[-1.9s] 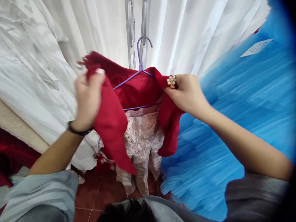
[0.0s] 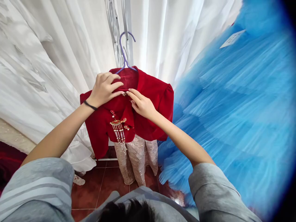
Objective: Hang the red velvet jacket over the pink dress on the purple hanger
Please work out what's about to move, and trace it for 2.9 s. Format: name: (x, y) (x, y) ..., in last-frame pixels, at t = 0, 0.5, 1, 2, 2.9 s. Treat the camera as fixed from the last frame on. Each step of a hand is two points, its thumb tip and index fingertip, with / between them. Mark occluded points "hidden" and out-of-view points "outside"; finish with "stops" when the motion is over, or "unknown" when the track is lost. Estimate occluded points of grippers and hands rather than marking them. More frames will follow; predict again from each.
red velvet jacket: (134, 114) (133, 103) (136, 109) (128, 118) (133, 112)
left hand: (123, 91)/(122, 84) (104, 75)/(105, 81) unknown
right hand: (135, 98)/(128, 91) (152, 64)/(147, 67) (153, 79)/(149, 83) (130, 103)/(132, 90) (125, 136)/(125, 127)

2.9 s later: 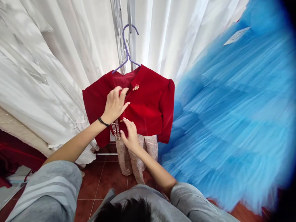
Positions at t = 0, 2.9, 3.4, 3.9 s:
red velvet jacket: (134, 108) hidden hidden (134, 206)
pink brocade dress: (140, 154) (130, 137) (129, 132) (130, 132)
left hand: (129, 102)/(126, 90) (115, 142)/(115, 143) (105, 132)/(101, 126) (97, 84)/(99, 87)

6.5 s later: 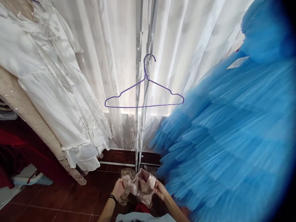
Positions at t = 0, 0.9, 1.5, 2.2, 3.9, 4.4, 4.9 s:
red velvet jacket: (141, 208) (141, 208) (141, 208) (141, 208) (136, 172) (148, 160) (140, 167)
pink brocade dress: (137, 186) (136, 144) (152, 135) (148, 137) (141, 128) stops
left hand: (125, 177)/(126, 175) (119, 102)/(116, 98) (117, 99)/(113, 96) (112, 98)/(112, 91) unknown
right hand: (155, 182)/(154, 180) (163, 120)/(166, 117) (177, 95)/(178, 95) (174, 103)/(173, 94) (136, 166)/(139, 169) (156, 135)/(155, 134) (151, 143)/(153, 144)

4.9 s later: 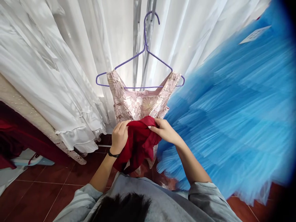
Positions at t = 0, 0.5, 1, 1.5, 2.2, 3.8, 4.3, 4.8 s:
red velvet jacket: (138, 142) (144, 127) (151, 132) (122, 144) (119, 144) (139, 85) stops
left hand: (125, 126)/(130, 120) (135, 139)/(131, 136) (121, 120)/(121, 119) (103, 112)/(104, 113) (122, 125)/(122, 121) unknown
right hand: (148, 125)/(151, 126) (158, 111)/(160, 112) (158, 127)/(165, 120) unknown

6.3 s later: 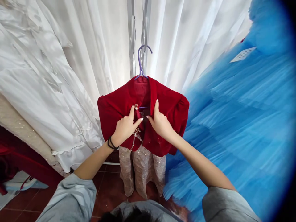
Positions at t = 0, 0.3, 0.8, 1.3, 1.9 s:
red velvet jacket: (144, 114) (145, 121) (136, 118) (134, 120) (143, 123)
left hand: (140, 117)/(135, 105) (131, 97)/(137, 98) (114, 87)/(116, 92) (132, 108)/(138, 104) (137, 100)/(138, 100)
right hand: (148, 115)/(156, 99) (156, 105)/(160, 92) (157, 91)/(157, 80) (147, 109)/(151, 103) (137, 117)/(140, 114)

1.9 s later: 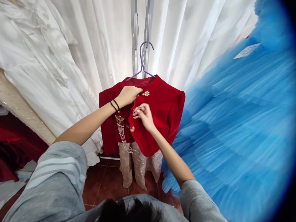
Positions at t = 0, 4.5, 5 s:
pink brocade dress: (140, 166) (139, 142) (138, 135)
left hand: (139, 95)/(140, 95) (123, 141)/(121, 138) (124, 140)/(123, 139)

